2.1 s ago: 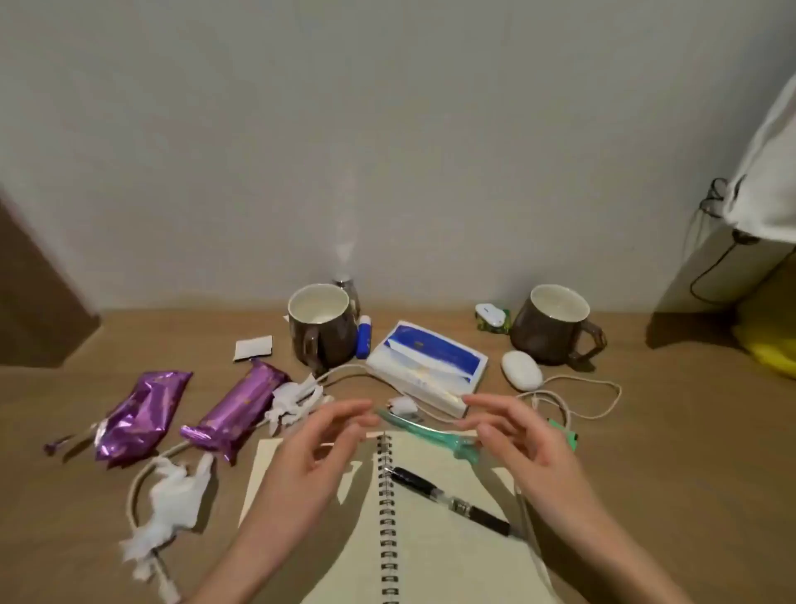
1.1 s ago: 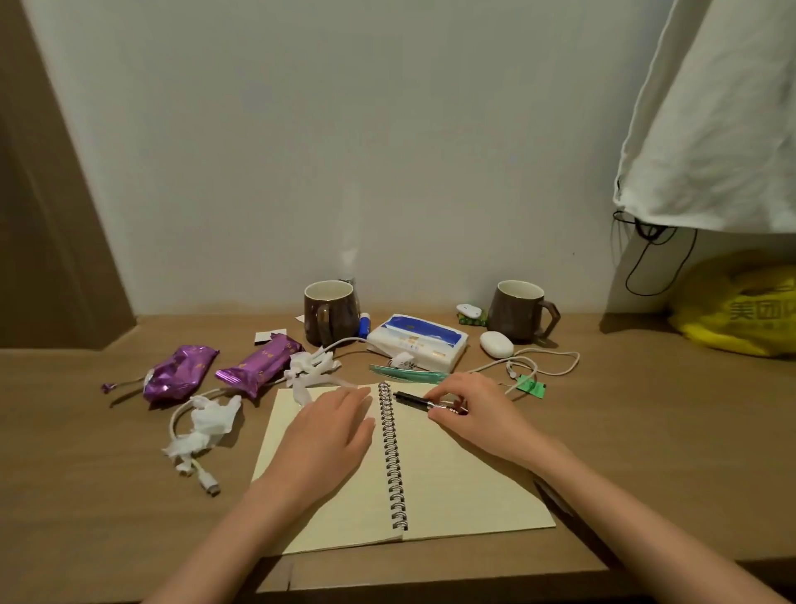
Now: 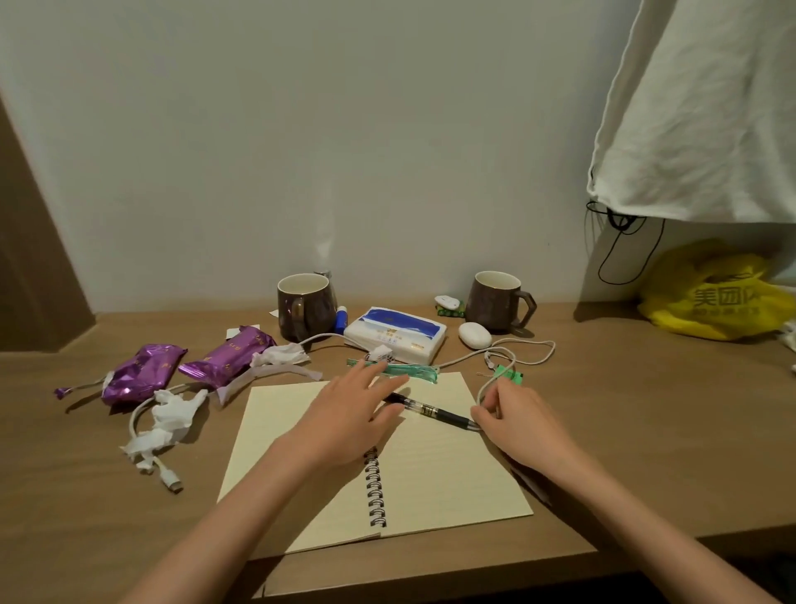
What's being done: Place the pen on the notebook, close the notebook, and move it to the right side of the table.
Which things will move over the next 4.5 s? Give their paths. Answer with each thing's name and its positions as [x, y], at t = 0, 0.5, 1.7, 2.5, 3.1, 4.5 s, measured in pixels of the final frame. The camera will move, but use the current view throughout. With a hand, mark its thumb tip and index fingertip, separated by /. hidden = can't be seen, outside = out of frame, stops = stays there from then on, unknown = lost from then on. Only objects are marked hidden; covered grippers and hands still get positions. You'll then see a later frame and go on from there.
black pen: [433, 412] [433, 412] [412, 427] [490, 392] [433, 375] [456, 436]
white charging cable: [498, 371] [501, 340] [509, 348] stops
left hand: [402, 401]/[408, 368] [390, 412]/[406, 382] [376, 410]/[382, 371] [428, 400]/[422, 377] [413, 377]/[418, 378] [389, 383]/[391, 377]
right hand: [472, 402]/[484, 411] [495, 361]/[497, 363] [399, 420]/[405, 402] [477, 372]/[472, 369] [431, 370]/[431, 362] [433, 413]/[437, 383]

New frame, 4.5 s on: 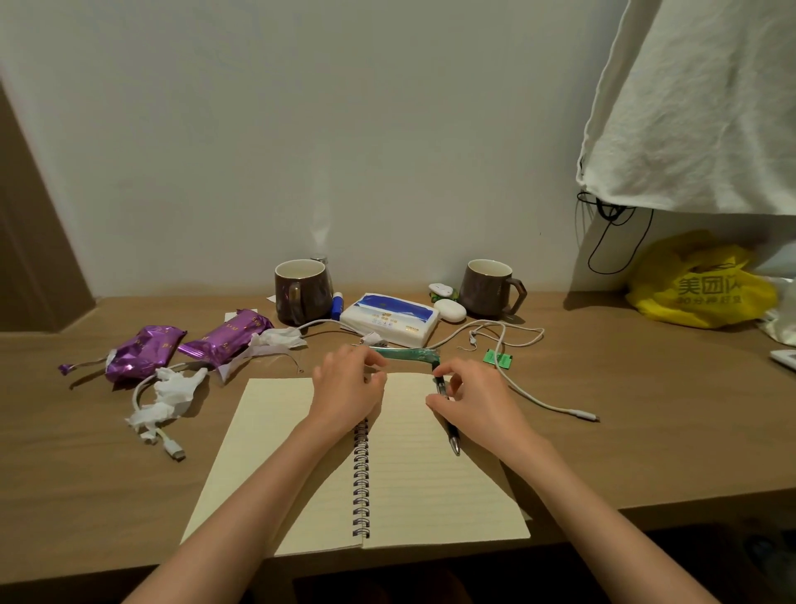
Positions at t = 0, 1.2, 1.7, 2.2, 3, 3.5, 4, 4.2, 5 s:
spiral notebook with brown cover: [362, 461] [356, 468] [420, 472] [437, 444] [446, 454] [501, 381] [601, 343] [611, 355] [613, 343]
left hand: [384, 364]/[386, 358] [248, 479]/[197, 385] [385, 447]/[359, 364] [485, 519]/[482, 435] [425, 399]/[414, 364] [466, 314]/[450, 275] [535, 345]/[525, 309] [548, 377]/[535, 339] [542, 382]/[534, 354]
right hand: [425, 391]/[429, 363] [435, 398]/[434, 373] [481, 373]/[471, 355] [493, 382]/[479, 363] [449, 411]/[461, 371] [540, 329]/[543, 294] [647, 320]/[650, 302] [650, 333]/[657, 319] [575, 355]/[593, 338]

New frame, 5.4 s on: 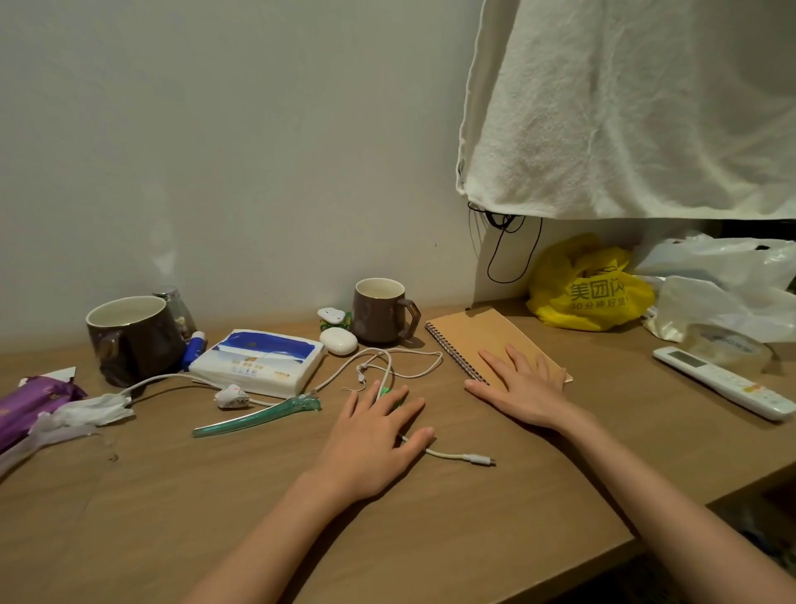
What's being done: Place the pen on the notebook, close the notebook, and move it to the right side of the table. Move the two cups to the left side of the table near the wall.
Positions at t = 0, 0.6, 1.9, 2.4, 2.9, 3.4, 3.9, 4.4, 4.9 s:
spiral notebook with brown cover: [495, 349] [478, 333] [454, 338] [454, 338] [454, 338] [454, 338] [454, 338] hidden hidden
dark brown mug: [379, 311] [379, 311] [370, 310] [350, 274] [288, 282] [248, 287] [15, 301] outside outside
dark brown mug: [134, 340] [134, 340] [134, 340] [136, 338] [143, 337] [130, 335] outside outside outside
left hand: [432, 425]/[426, 389] [431, 423]/[428, 390] [270, 422]/[269, 374] [87, 326]/[74, 315] [108, 332]/[141, 353] [89, 319]/[92, 341] outside outside outside
right hand: [467, 381]/[482, 349] [456, 359]/[466, 336] [397, 300]/[395, 312] [389, 277]/[386, 280] [344, 281]/[337, 289] [312, 285]/[306, 299] [134, 288]/[133, 304] outside outside

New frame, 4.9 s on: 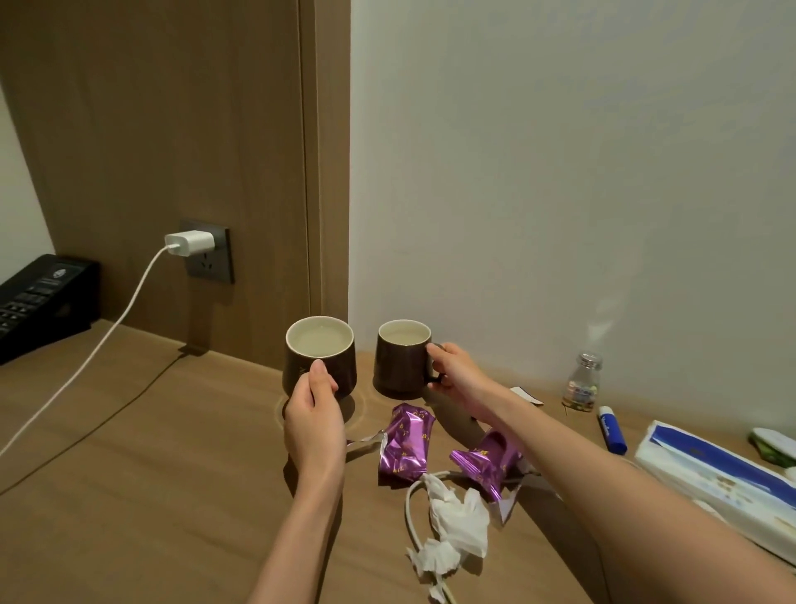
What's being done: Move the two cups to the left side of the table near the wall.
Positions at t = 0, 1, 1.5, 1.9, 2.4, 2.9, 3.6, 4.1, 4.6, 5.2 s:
dark brown mug: [403, 359] [372, 344] [373, 344] stops
dark brown mug: [320, 356] [316, 366] [328, 381] [330, 382] [330, 386] [340, 380] [344, 374] stops
left hand: [315, 361]/[339, 390] [314, 366]/[337, 392] [322, 371]/[346, 398] [330, 374]/[355, 399] [288, 394]/[285, 388] [319, 384]/[309, 367] [362, 392]/[314, 360] [367, 387]/[313, 350] [368, 387]/[311, 351] [392, 377]/[382, 346]
right hand: [428, 346]/[425, 357] [397, 329]/[396, 338] [409, 336]/[418, 334] [399, 346]/[406, 342] [361, 377]/[363, 373] [360, 383]/[362, 361] [390, 352]/[384, 340] [410, 335]/[402, 322] [413, 337]/[404, 324] [507, 392]/[487, 371]

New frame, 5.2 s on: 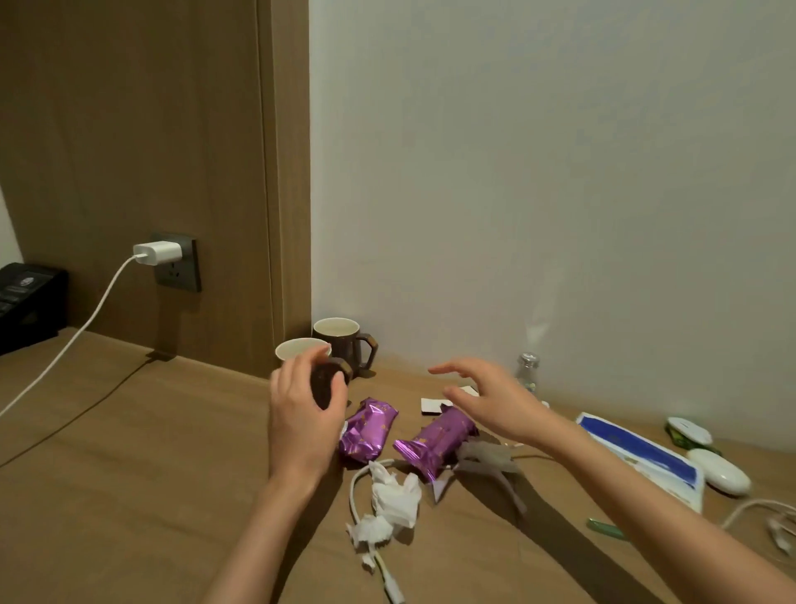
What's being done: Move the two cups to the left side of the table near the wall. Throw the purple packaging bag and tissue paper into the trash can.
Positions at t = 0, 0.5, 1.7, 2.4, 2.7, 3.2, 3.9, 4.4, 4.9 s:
purple foil wrapper: [368, 431] [368, 431] [385, 426] [385, 391] [408, 401] outside outside outside outside
crumpled white tissue: [488, 456] [488, 456] [488, 456] [474, 453] [495, 436] outside outside outside hidden
blue and white tissue pack: [647, 458] [588, 439] [592, 416] [599, 416] stops
left hand: [339, 373]/[331, 346] [468, 441]/[445, 404] [389, 433]/[366, 402] [363, 394]/[361, 373] [381, 399]/[389, 375] [246, 562]/[246, 506] outside outside outside
right hand: [443, 386]/[428, 368] [625, 470]/[609, 442] [629, 446]/[598, 415] [482, 455]/[470, 435] [503, 439]/[495, 426] outside/[460, 583] outside outside outside

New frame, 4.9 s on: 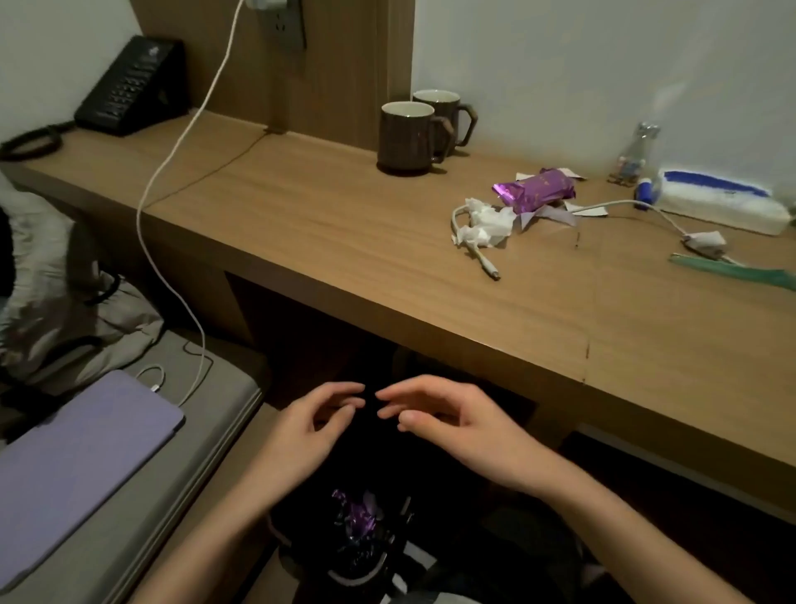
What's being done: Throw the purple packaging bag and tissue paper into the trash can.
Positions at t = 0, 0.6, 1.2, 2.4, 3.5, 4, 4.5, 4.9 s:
large crumpled white tissue: [490, 220] [490, 220] [513, 219] [518, 140] [343, 468] [369, 517] hidden hidden
small white tissue wad: [705, 243] [705, 243] [705, 243] [704, 169] [382, 457] hidden hidden hidden
left hand: [354, 405]/[369, 385] [515, 228]/[503, 190] [500, 217]/[511, 195] [475, 150]/[478, 127] [333, 463]/[339, 455] [357, 423]/[364, 398] [480, 254]/[495, 223] [478, 259]/[471, 221]
right hand: [404, 410]/[380, 389] [720, 272]/[700, 243] [727, 271]/[716, 248] [678, 172]/[679, 134] [375, 457]/[378, 448] [401, 435]/[385, 414] [605, 276]/[582, 244] [601, 234]/[594, 204]

